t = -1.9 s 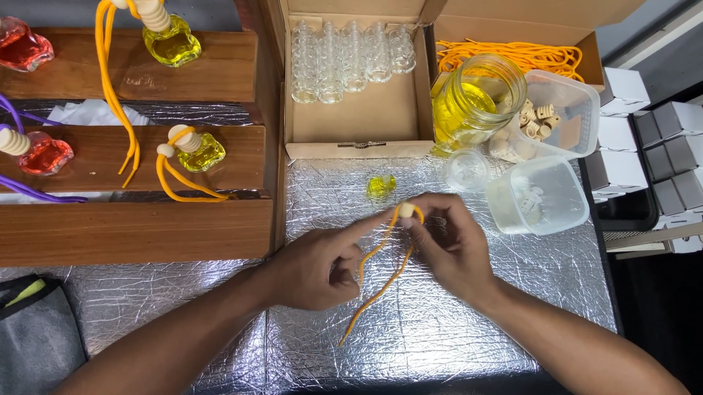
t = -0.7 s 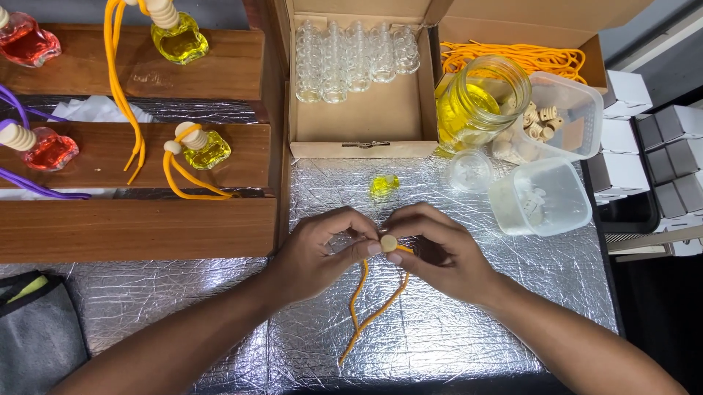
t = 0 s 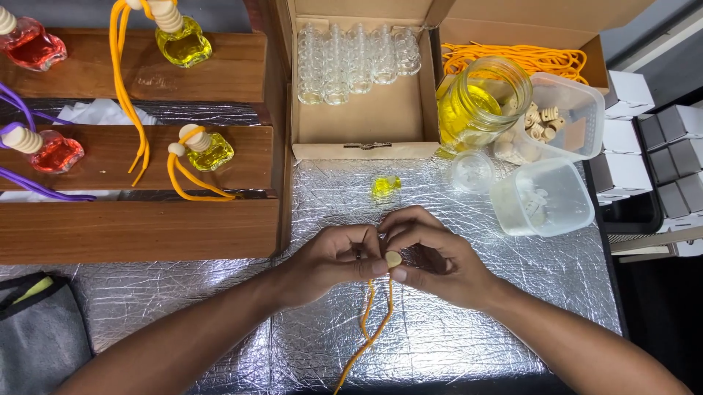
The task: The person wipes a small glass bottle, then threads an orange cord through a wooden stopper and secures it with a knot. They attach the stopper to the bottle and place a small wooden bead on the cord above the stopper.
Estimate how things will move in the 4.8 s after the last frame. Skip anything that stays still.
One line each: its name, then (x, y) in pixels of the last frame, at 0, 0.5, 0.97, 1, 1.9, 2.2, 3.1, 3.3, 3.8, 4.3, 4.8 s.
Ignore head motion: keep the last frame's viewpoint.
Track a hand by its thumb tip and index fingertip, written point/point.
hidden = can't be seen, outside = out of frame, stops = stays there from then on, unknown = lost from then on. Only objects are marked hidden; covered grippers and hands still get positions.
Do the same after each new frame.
wooden stopper: (393, 259) (406, 229) (400, 228) (401, 228) (418, 203) (415, 209) (400, 230) (401, 229) (403, 228) (390, 261) (391, 260)
orange cord: (390, 287) (388, 250) (384, 263) (384, 263) (402, 252) (386, 240) (383, 239) (382, 238) (381, 238) (416, 294) (397, 287)
left hand: (385, 268)/(373, 275) (387, 259)/(396, 250) (382, 246)/(405, 231) (383, 246)/(404, 231) (389, 344)/(396, 344) (399, 315)/(396, 322) (373, 250)/(391, 230) (369, 252)/(388, 229) (365, 258)/(391, 228) (389, 271)/(388, 244) (387, 264)/(377, 252)
right hand: (391, 272)/(384, 256) (404, 241)/(399, 235) (399, 238)/(393, 231) (400, 237)/(393, 230) (418, 211)/(418, 213) (412, 216)/(409, 218) (398, 240)/(396, 232) (398, 240)/(398, 232) (398, 237)/(398, 229) (388, 276)/(381, 256) (392, 268)/(380, 255)

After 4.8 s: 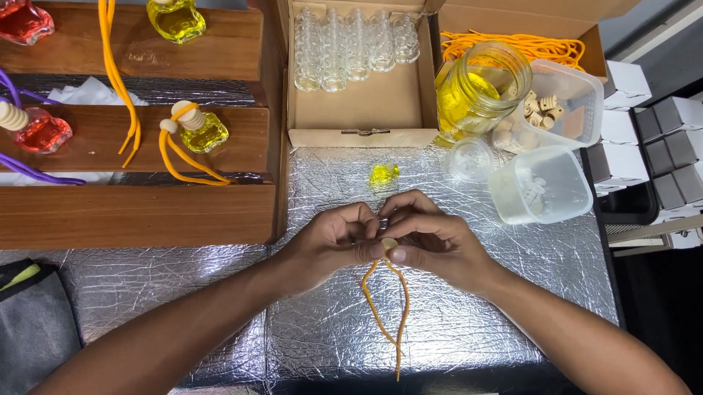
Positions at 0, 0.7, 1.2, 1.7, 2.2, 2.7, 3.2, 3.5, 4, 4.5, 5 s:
wooden stopper: (389, 245) (409, 205) (415, 194) (412, 201) (400, 218) (397, 222) (399, 230) (398, 229) (399, 226) (387, 249) (387, 246)
orange cord: (395, 272) (395, 235) (401, 237) (392, 231) (387, 224) (385, 228) (384, 232) (383, 231) (384, 227) (367, 274) (383, 270)
left hand: (385, 249)/(374, 238) (392, 263)/(383, 255) (394, 325)/(380, 313) (399, 336)/(396, 315) (377, 235)/(383, 215) (377, 238)/(389, 224) (371, 237)/(389, 226) (369, 236)/(389, 224) (368, 234)/(380, 217) (387, 247)/(394, 211) (388, 246)/(388, 226)
right hand: (390, 252)/(378, 240) (418, 204)/(404, 204) (422, 192)/(412, 198) (419, 199)/(408, 198) (408, 214)/(399, 228) (404, 220)/(396, 233) (404, 226)/(390, 236) (404, 223)/(389, 235) (408, 224)/(386, 224) (394, 250)/(365, 230) (393, 252)/(376, 242)

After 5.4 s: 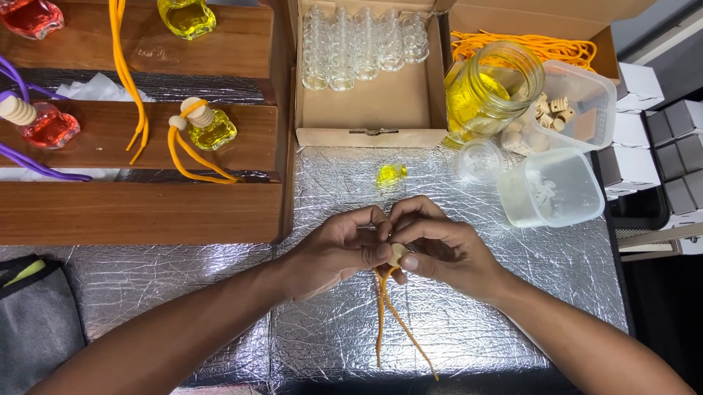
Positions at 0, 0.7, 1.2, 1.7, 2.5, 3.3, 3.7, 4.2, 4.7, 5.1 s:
wooden stopper: (397, 253) (409, 223) (415, 214) (415, 209) (431, 185) (404, 225) (404, 225) (404, 225) (403, 225) (396, 263)
orange cord: (384, 280) (392, 257) (406, 253) (415, 260) (412, 239) (412, 255) (413, 253) (413, 254) (412, 255) (406, 284)
left hand: (398, 251)/(391, 243) (394, 247)/(394, 251) (406, 284)/(400, 278) (406, 311)/(402, 310) (407, 306)/(406, 299) (387, 234)/(392, 214) (382, 233)/(397, 223) (381, 234)/(400, 222) (380, 236)/(396, 223) (393, 250)/(399, 238)
right hand: (400, 263)/(386, 254) (418, 223)/(406, 224) (422, 209)/(415, 222) (423, 203)/(415, 217) (442, 182)/(426, 195) (414, 219)/(404, 235) (414, 220)/(404, 234) (414, 221)/(402, 233) (414, 222)/(401, 232) (403, 258)/(384, 251)

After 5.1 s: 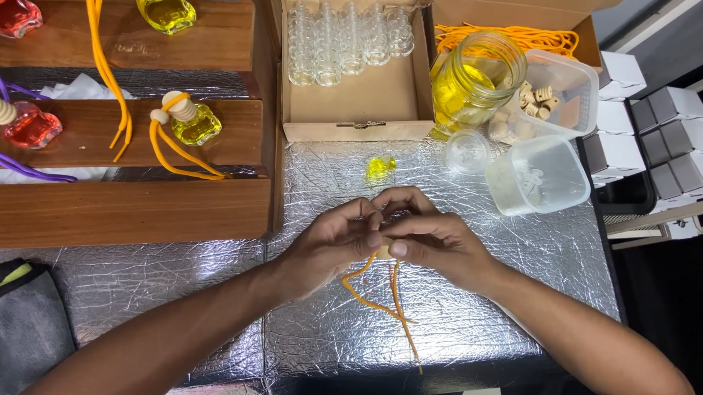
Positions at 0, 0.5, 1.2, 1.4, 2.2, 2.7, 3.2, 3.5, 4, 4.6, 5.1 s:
wooden stopper: (384, 251) (394, 226) (399, 202) (401, 197) (406, 185) (390, 215) (389, 214) (390, 213) (391, 212) (385, 256) (408, 202)
orange cord: (394, 272) (383, 252) (391, 243) (392, 244) (398, 248) (409, 235) (408, 235) (408, 234) (409, 236) (398, 273) (389, 232)
left hand: (380, 238)/(387, 227) (388, 237)/(387, 229) (396, 260)/(402, 272) (402, 294)/(399, 300) (400, 323)/(384, 329) (353, 214)/(349, 213) (375, 226)/(382, 211) (369, 225)/(381, 210) (368, 226)/(383, 208) (381, 245)/(373, 218) (385, 243)/(385, 237)
right hand: (390, 246)/(371, 240) (405, 221)/(385, 219) (407, 198)/(392, 202) (409, 193)/(394, 201) (415, 178)/(403, 194) (399, 207)/(389, 221) (400, 208)/(394, 225) (400, 207)/(394, 225) (401, 207)/(395, 225) (392, 249)/(373, 242) (419, 198)/(397, 198)

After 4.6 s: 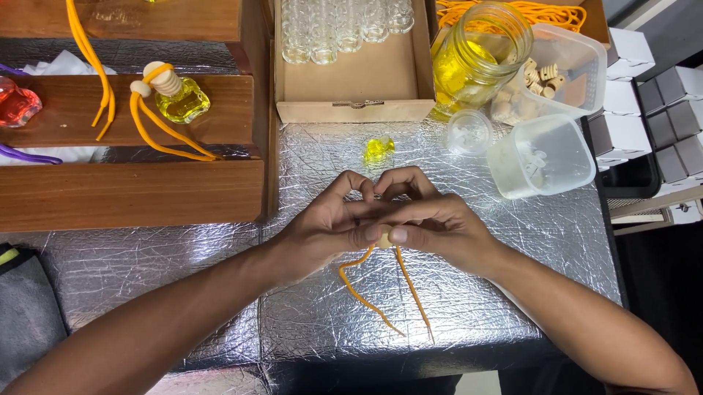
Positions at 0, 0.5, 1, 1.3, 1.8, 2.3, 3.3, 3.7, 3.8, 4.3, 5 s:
wooden stopper: (384, 238) (408, 183) (414, 161) (412, 161) (413, 160) (415, 167) (413, 169) (409, 169) stops
orange cord: (398, 256) (388, 215) (401, 219) (400, 224) (400, 224) (414, 213) (413, 229) (416, 201) (415, 203) (392, 169) (406, 198)
small glass bottle of yellow liquid: (378, 150) (378, 150) (378, 150) (378, 150) (378, 150) (378, 150) (411, 194) (391, 183) (392, 186) stops
left hand: (380, 227)/(372, 200) (385, 225)/(385, 219) (401, 273)/(400, 296) (398, 309)/(402, 315) (397, 320)/(406, 315) (362, 201)/(385, 186) (400, 214)/(410, 210) (388, 198)/(395, 202) (385, 195)/(394, 198) (390, 192)/(394, 177) (388, 198)/(396, 179)
right hand: (391, 231)/(372, 225) (420, 179)/(396, 180) (425, 159)/(406, 167) (424, 159)/(410, 164) (423, 158)/(406, 161) (430, 161)/(415, 172) (423, 165)/(406, 168) (411, 176)/(399, 162) (411, 179)/(399, 165) (417, 174)/(401, 151) (408, 183)/(399, 159)

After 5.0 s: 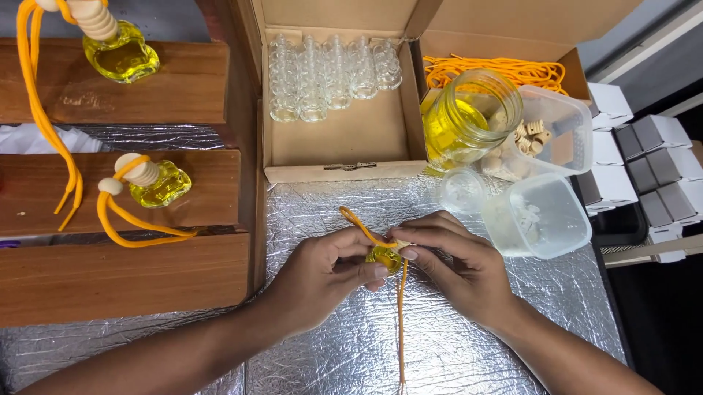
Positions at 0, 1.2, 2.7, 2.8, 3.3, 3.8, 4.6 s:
orange cord: (403, 274) (396, 282) (409, 288) (409, 286) (403, 285) (401, 284) (409, 283)
left hand: (384, 272)/(391, 248) (376, 273)/(395, 257) (387, 285)/(381, 247) (386, 286)/(379, 250) (394, 288)/(386, 248) (390, 287)/(385, 255) (382, 274)/(392, 258)
right hand: (405, 257)/(394, 233) (403, 267)/(394, 237) (394, 268)/(395, 240) (395, 265)/(395, 237) (396, 264)/(391, 239) (399, 265)/(392, 239) (406, 259)/(389, 239)

